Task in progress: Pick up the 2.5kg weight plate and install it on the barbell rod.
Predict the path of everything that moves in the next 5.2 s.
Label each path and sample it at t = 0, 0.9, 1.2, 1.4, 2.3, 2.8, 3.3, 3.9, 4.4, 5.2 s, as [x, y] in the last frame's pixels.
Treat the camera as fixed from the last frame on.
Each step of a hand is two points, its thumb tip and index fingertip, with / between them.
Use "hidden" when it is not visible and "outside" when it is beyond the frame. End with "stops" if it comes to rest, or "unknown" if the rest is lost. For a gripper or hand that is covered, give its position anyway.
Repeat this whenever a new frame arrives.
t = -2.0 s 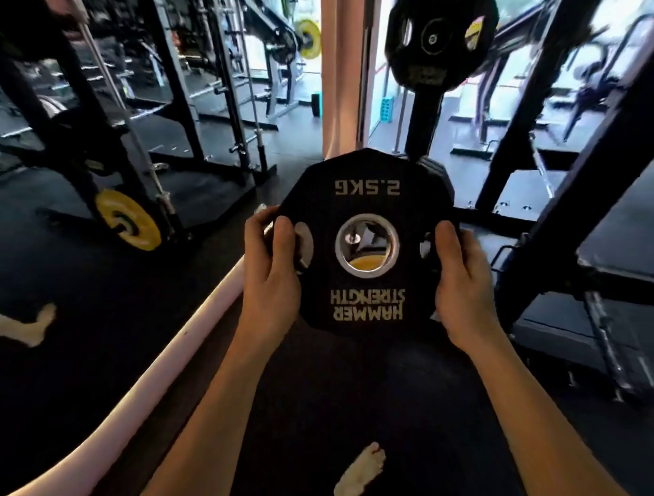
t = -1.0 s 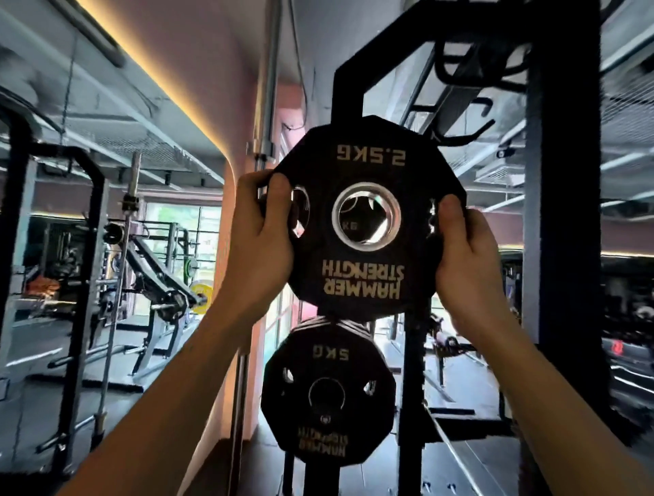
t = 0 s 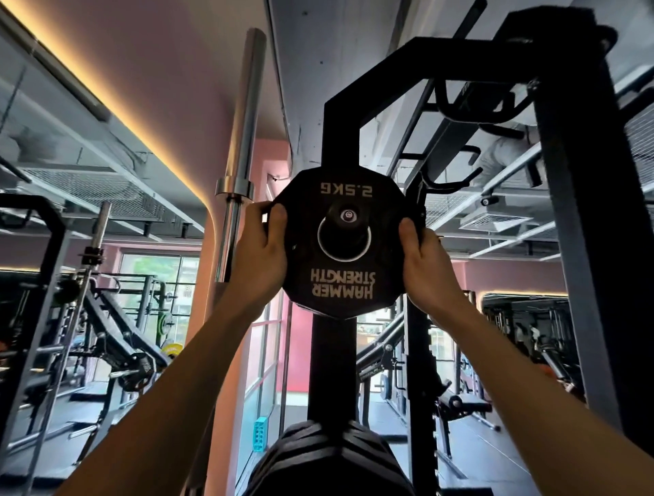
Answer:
black 2.5kg weight plate: [344, 238] [356, 300] hidden hidden hidden hidden hidden hidden hidden hidden
left hand: [280, 203]/[285, 205] outside unknown
right hand: [406, 215]/[397, 233] outside unknown

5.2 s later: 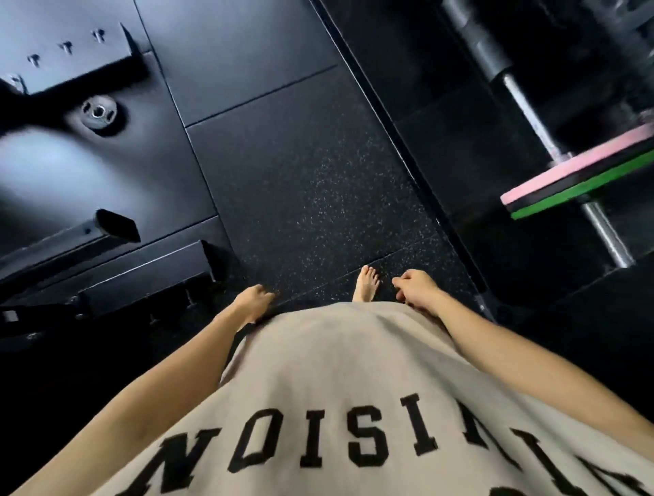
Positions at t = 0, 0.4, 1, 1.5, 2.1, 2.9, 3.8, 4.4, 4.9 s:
black 2.5kg weight plate: [99, 112] [99, 112] [99, 112] [99, 112] [99, 112] [99, 111] [116, 120] outside outside
left hand: [272, 293]/[268, 298] [249, 220]/[250, 228] [140, 99]/[145, 107] [63, 49]/[75, 63] outside [91, 109]/[94, 118] [86, 114]/[88, 126] outside outside
right hand: [393, 280]/[396, 289] [348, 161]/[353, 167] [205, 32]/[212, 35] outside outside [58, 80]/[62, 80] [81, 88]/[82, 83] outside outside

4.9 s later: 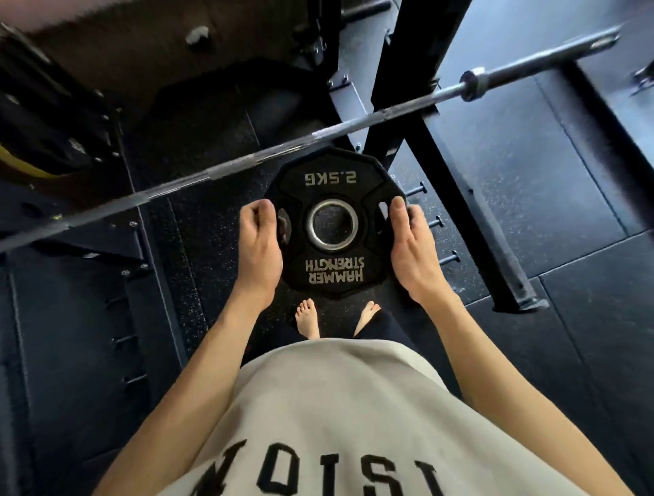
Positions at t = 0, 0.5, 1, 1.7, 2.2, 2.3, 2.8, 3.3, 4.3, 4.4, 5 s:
black 2.5kg weight plate: [332, 224] [248, 299] outside outside outside outside outside outside outside outside outside
left hand: [262, 202]/[274, 207] [136, 416]/[162, 394] outside unknown
right hand: [396, 197]/[387, 225] [296, 246]/[305, 272] outside outside outside outside outside outside outside outside outside

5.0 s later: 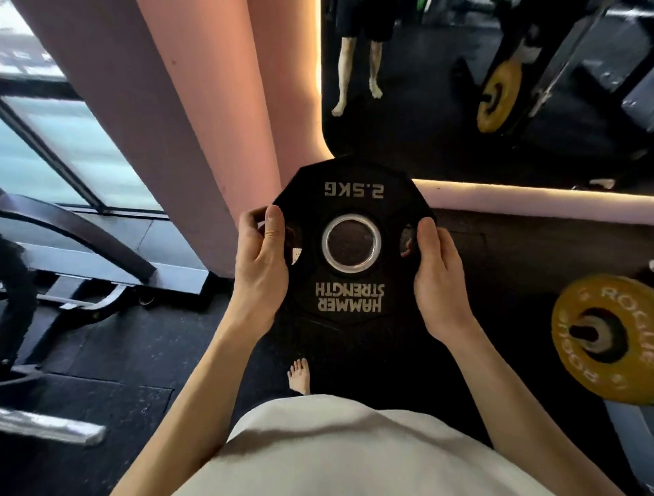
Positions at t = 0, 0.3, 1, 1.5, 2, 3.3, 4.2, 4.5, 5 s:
black 2.5kg weight plate: [350, 243] [380, 164] [565, 161] outside hidden hidden hidden hidden hidden
left hand: [272, 198]/[284, 213] [321, 99]/[328, 110] [555, 46]/[555, 59] outside outside unknown
right hand: [422, 214]/[401, 232] [441, 138]/[421, 155] outside/[623, 121] outside unknown

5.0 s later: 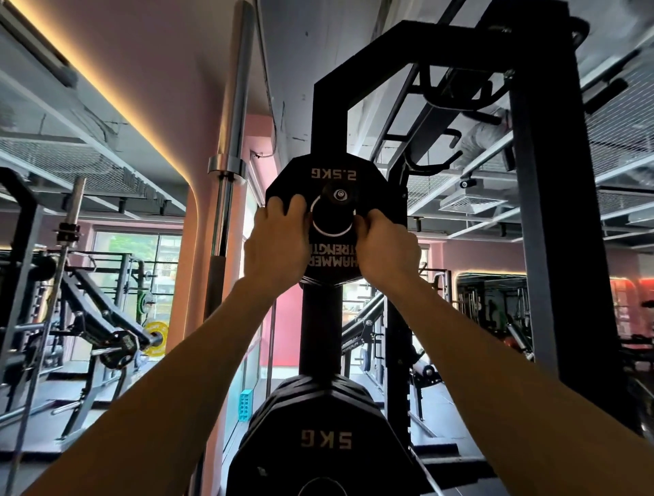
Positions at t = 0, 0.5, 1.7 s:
left hand: [304, 211]/[295, 206] [290, 328]/[276, 344] outside/[286, 476]
right hand: [359, 212]/[366, 226] [364, 329]/[375, 355] [351, 484]/outside

